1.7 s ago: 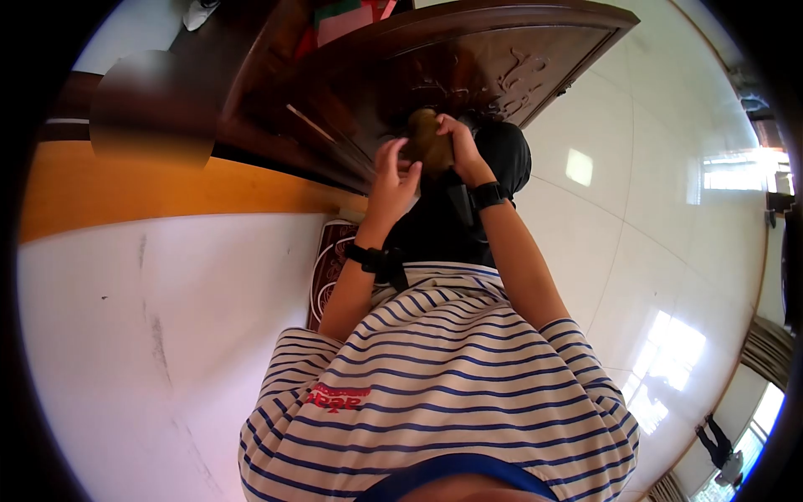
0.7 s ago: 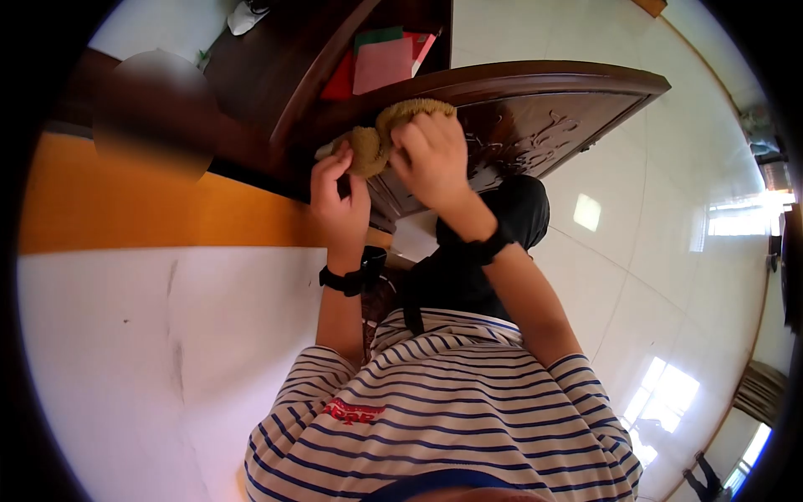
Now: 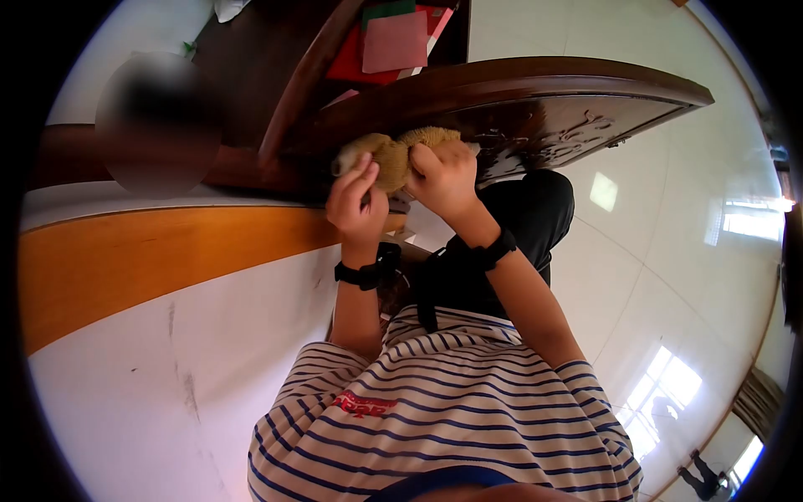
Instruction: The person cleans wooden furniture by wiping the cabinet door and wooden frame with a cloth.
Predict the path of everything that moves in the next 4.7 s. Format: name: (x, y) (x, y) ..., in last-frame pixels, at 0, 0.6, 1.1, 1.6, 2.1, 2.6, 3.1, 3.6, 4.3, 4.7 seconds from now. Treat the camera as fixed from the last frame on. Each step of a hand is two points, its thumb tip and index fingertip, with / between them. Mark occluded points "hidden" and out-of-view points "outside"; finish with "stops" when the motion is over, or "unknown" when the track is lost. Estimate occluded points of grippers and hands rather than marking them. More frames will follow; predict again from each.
mustard-brown cleaning cloth: (393, 157) (419, 191) (389, 188) (377, 239) (315, 209) (272, 143) (273, 155) (297, 176) (375, 190) (536, 158)
left hand: (369, 168)/(370, 163) (399, 178)/(403, 163) (370, 224)/(376, 208) (300, 246)/(301, 223) (257, 269)/(186, 248) (327, 227)/(296, 200) (311, 239)/(299, 238) (351, 231)/(340, 220) (405, 230)/(400, 222) (478, 160)/(465, 126)
right hand: (411, 165)/(414, 161) (428, 183)/(436, 179) (422, 206)/(432, 184) (427, 222)/(429, 224) (402, 240)/(423, 236) (253, 240)/(232, 235) (264, 249)/(259, 242) (270, 243)/(249, 245) (370, 234)/(353, 226) (572, 147)/(609, 132)

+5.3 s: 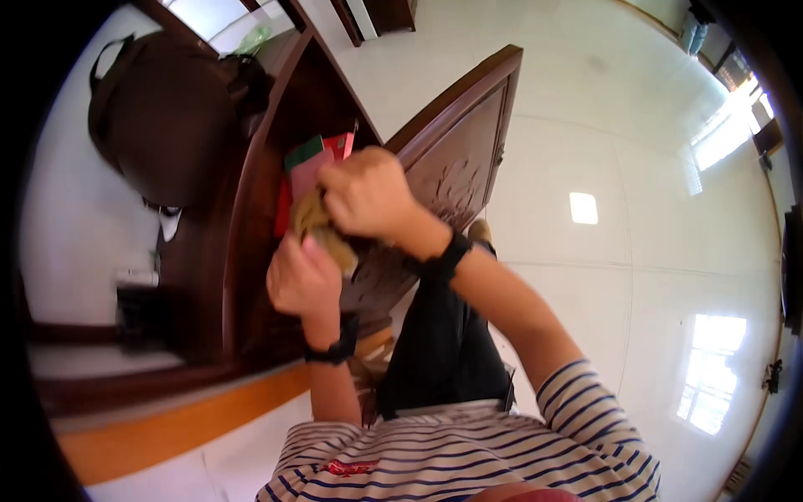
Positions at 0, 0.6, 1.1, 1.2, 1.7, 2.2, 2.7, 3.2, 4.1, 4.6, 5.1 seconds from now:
mustard-brown cleaning cloth: (320, 228) (315, 201) (428, 141) (441, 124) (484, 73) (501, 17) (443, 2) outside outside outside outside
left hand: (305, 233)/(291, 231) (325, 256)/(296, 257) (410, 148)/(382, 144) (427, 145)/(397, 138) (476, 66)/(471, 72) (491, 15)/(486, 23) outside unknown
right hand: (331, 194)/(332, 184) (327, 186)/(324, 155) (438, 127)/(435, 121) (459, 110)/(454, 106) (500, 71)/(495, 83) (501, 12)/(487, 18) (447, 7)/(434, 11) outside outside outside outside

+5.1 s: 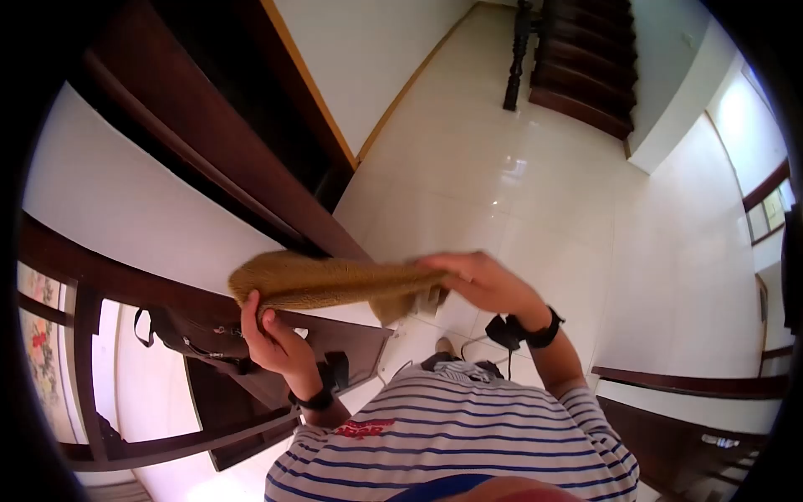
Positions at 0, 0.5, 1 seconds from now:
mustard-brown cleaning cloth: (341, 282) (301, 224) (329, 252)
left hand: (263, 305)/(252, 287) (341, 231)/(296, 237) (346, 253)/(318, 270)
right hand: (439, 277)/(413, 258) (318, 213)/(287, 188) (348, 261)/(323, 262)

